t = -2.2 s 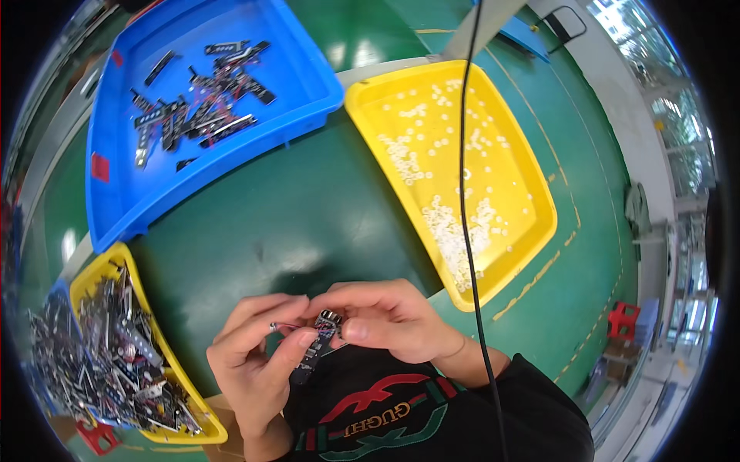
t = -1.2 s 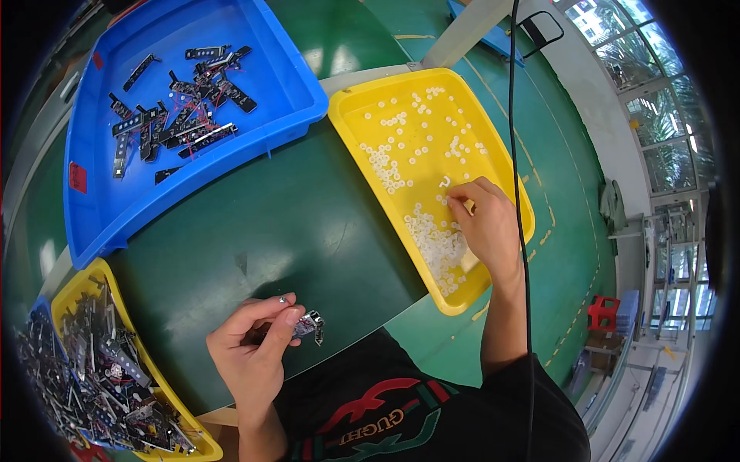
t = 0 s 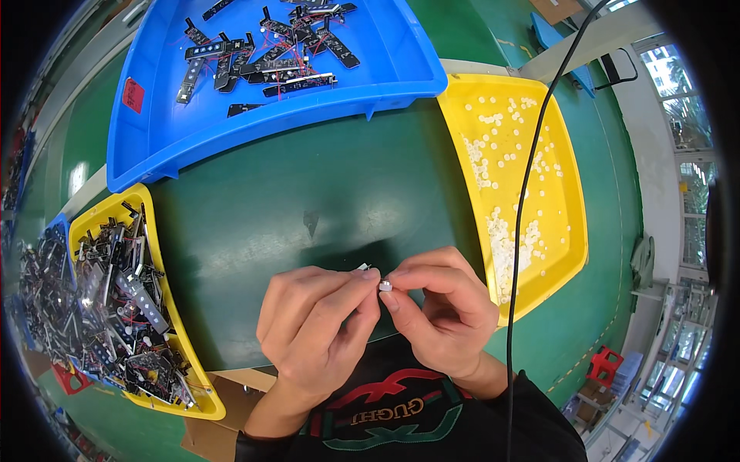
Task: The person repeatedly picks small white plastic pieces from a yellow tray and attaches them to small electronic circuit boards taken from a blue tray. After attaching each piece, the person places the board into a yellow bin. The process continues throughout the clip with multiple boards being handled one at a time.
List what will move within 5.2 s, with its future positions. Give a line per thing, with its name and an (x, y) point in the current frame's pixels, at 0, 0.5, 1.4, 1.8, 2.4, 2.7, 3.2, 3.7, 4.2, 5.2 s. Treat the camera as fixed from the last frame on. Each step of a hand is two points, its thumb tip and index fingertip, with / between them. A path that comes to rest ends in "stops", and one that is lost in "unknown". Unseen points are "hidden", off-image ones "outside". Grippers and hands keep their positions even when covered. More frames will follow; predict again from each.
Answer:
black circuit board with wires: (361, 271) (362, 274) (361, 280) (141, 368) hidden hidden hidden hidden hidden hidden
small white plastic cap: (385, 285) (388, 281) (395, 291) (110, 349) hidden hidden hidden hidden hidden hidden
black circuit board with wires: (206, 51) (206, 51) (206, 51) (206, 51) (206, 51) (206, 51) (159, 82) (317, 381) (336, 314) (305, 315)
small white plastic cap: hidden hidden hidden hidden hidden hidden hidden (390, 296) (386, 297) (364, 318)
left hand: (362, 286)/(370, 273) (362, 290)/(368, 280) (368, 303)/(369, 290) (116, 363)/(107, 361) (40, 290)/(40, 286) (184, 82)/(171, 54) (149, 100)/(152, 59) (283, 404)/(299, 317) (351, 333)/(298, 279) (339, 334)/(276, 324)
right hand: (385, 293)/(393, 273) (387, 290)/(383, 269) (391, 293)/(390, 282) (498, 234)/(488, 212) (511, 237)/(509, 215) (506, 240)/(512, 230) (519, 241)/(531, 239) (393, 297)/(400, 277) (388, 308)/(391, 287) (363, 327)/(367, 310)

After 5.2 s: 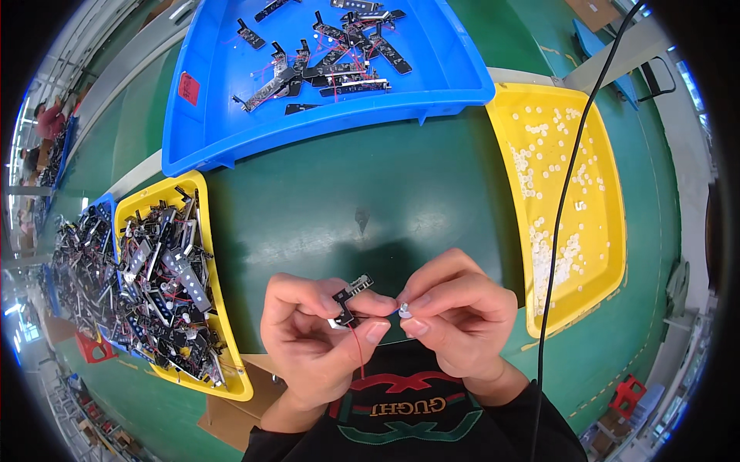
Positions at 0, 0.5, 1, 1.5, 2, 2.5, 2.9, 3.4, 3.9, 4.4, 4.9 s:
black circuit board with wires: (349, 303) (357, 314) (140, 342) hidden hidden hidden hidden hidden hidden hidden hidden
small white plastic cap: (405, 311) (414, 316) (157, 310) hidden hidden hidden hidden hidden hidden hidden hidden
black circuit board with wires: hidden hidden hidden hidden hidden (236, 18) (205, 59) (359, 253) (373, 256) (381, 263) (386, 268)
left hand: (380, 324)/(321, 309) (389, 325)/(340, 322) (165, 315)/(141, 307) (85, 289)/(82, 273) (239, 65)/(231, 53) (242, 19)/(234, 14) (174, 27)/(187, 27) (347, 269)/(342, 223) (376, 276)/(348, 246) (395, 286)/(359, 255) (399, 289)/(364, 261)
right hand: (403, 320)/(409, 302) (409, 322)/(401, 305) (540, 248)/(540, 228) (544, 242)/(544, 226) (557, 252)/(563, 244) (561, 274)/(569, 266) (472, 301)/(483, 293) (423, 301)/(429, 277) (413, 286)/(422, 272) (411, 296)/(417, 278) (404, 297)/(418, 286)

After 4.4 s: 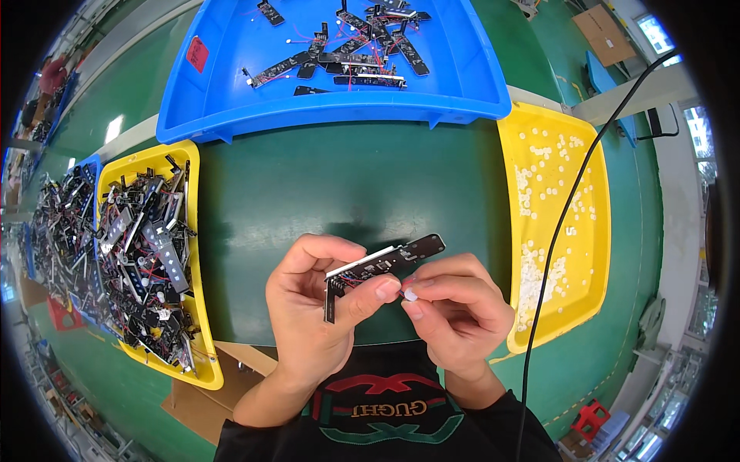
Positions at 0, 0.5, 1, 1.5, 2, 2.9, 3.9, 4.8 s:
black circuit board with wires: (379, 263) (384, 269) (220, 270) (111, 181) hidden hidden hidden hidden
small white plastic cap: (410, 295) (413, 305) (264, 287) hidden hidden hidden hidden hidden
black circuit board with wires: (277, 69) (277, 69) (277, 69) (277, 69) (277, 69) (250, 63) (366, 298) (338, 297)
small white plastic cap: hidden hidden hidden hidden hidden hidden (444, 281) (400, 288)
left hand: (391, 288)/(357, 252) (394, 292)/(361, 259) (244, 285)/(195, 263) (96, 171)/(99, 167) (115, 149)/(98, 163) (220, 104)/(212, 96) (390, 294)/(379, 270) (388, 301)/(355, 271)
right hand: (403, 300)/(415, 283) (397, 300)/(415, 291) (473, 289)/(483, 284) (534, 247)/(535, 228) (536, 267)/(541, 251) (540, 274)/(549, 271) (440, 287)/(448, 267) (407, 297)/(410, 277)

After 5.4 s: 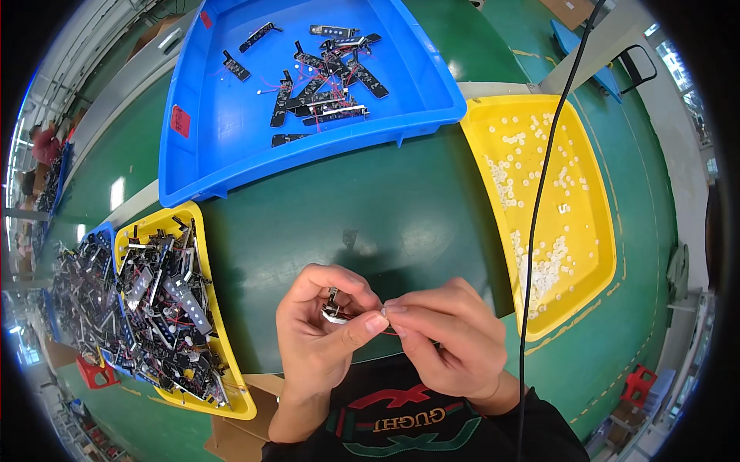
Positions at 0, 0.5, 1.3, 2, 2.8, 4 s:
black circuit board with wires: (335, 312) (322, 324) hidden hidden hidden hidden
left hand: (382, 318)/(352, 287) (367, 327)/(340, 303) (148, 231)/(148, 215) (286, 71)/(255, 44) (276, 62)/(273, 58) (409, 291)/(422, 263)
right hand: (407, 320)/(396, 304) (414, 321)/(399, 302) (521, 242)/(520, 217) (520, 242)/(520, 224) (529, 249)/(538, 241) (465, 261)/(478, 245)

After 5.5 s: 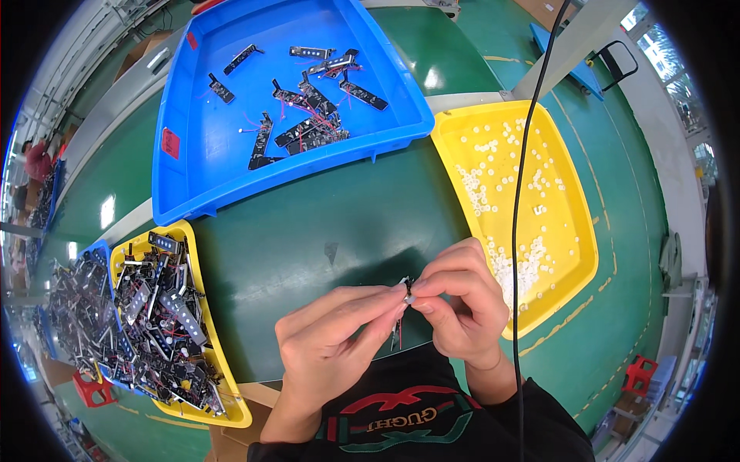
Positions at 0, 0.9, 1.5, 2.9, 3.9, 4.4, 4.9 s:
black circuit board with wires: (400, 306) (402, 305) (98, 366) hidden hidden hidden hidden
small white plastic cap: (409, 299) (402, 320) (75, 333) hidden hidden hidden hidden
black circuit board with wires: hidden hidden hidden hidden (281, 73) (324, 161) (313, 288)
left hand: (396, 306)/(398, 288) (401, 328)/(395, 309) (81, 337)/(70, 335) (293, 79)/(264, 50) (271, 50)/(263, 31) (324, 205)/(323, 161) (378, 270)/(354, 237)
right hand: (404, 302)/(419, 285) (408, 310)/(418, 296) (501, 255)/(497, 231) (497, 242)/(498, 229) (504, 247)/(508, 241) (421, 300)/(428, 280) (420, 286)/(428, 269)

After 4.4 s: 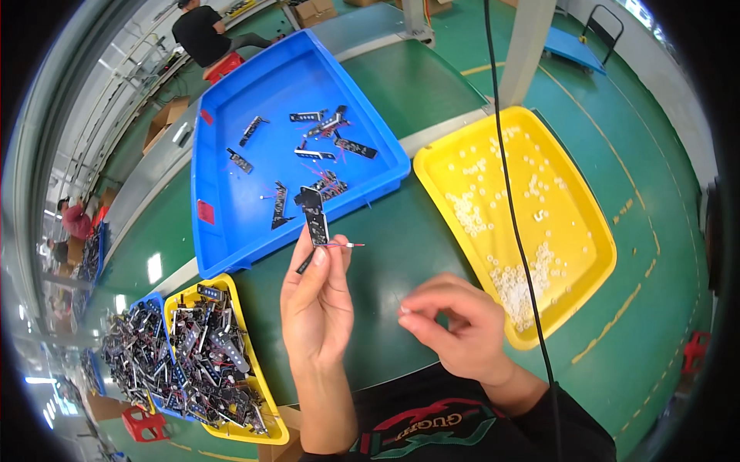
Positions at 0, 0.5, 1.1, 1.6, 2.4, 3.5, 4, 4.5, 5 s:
black circuit board with wires: (314, 219) (309, 315) (320, 331) (340, 361) (352, 368) (262, 406) (166, 322) hidden hidden
small white plastic cap: (405, 311) (388, 303) (376, 310) (373, 310) (373, 314) hidden hidden hidden hidden
black circuit board with wires: (280, 206) (280, 206) (280, 206) (280, 206) (280, 206) (280, 206) (280, 206) (280, 206) (253, 204)
left hand: (318, 253)/(316, 218) (357, 298)/(337, 275) (356, 312)/(358, 296) (367, 312)/(325, 309) (370, 328)/(319, 333) (303, 393)/(264, 381) (169, 329)/(166, 324) (229, 214)/(224, 209) (248, 184)/(242, 180)
right hand: (408, 320)/(407, 302) (393, 308)/(391, 293) (386, 317)/(377, 304) (381, 320)/(377, 303) (374, 317)/(371, 299) (445, 318)/(455, 304) (512, 275)/(511, 255) (502, 277)/(504, 268) (468, 321)/(474, 312)

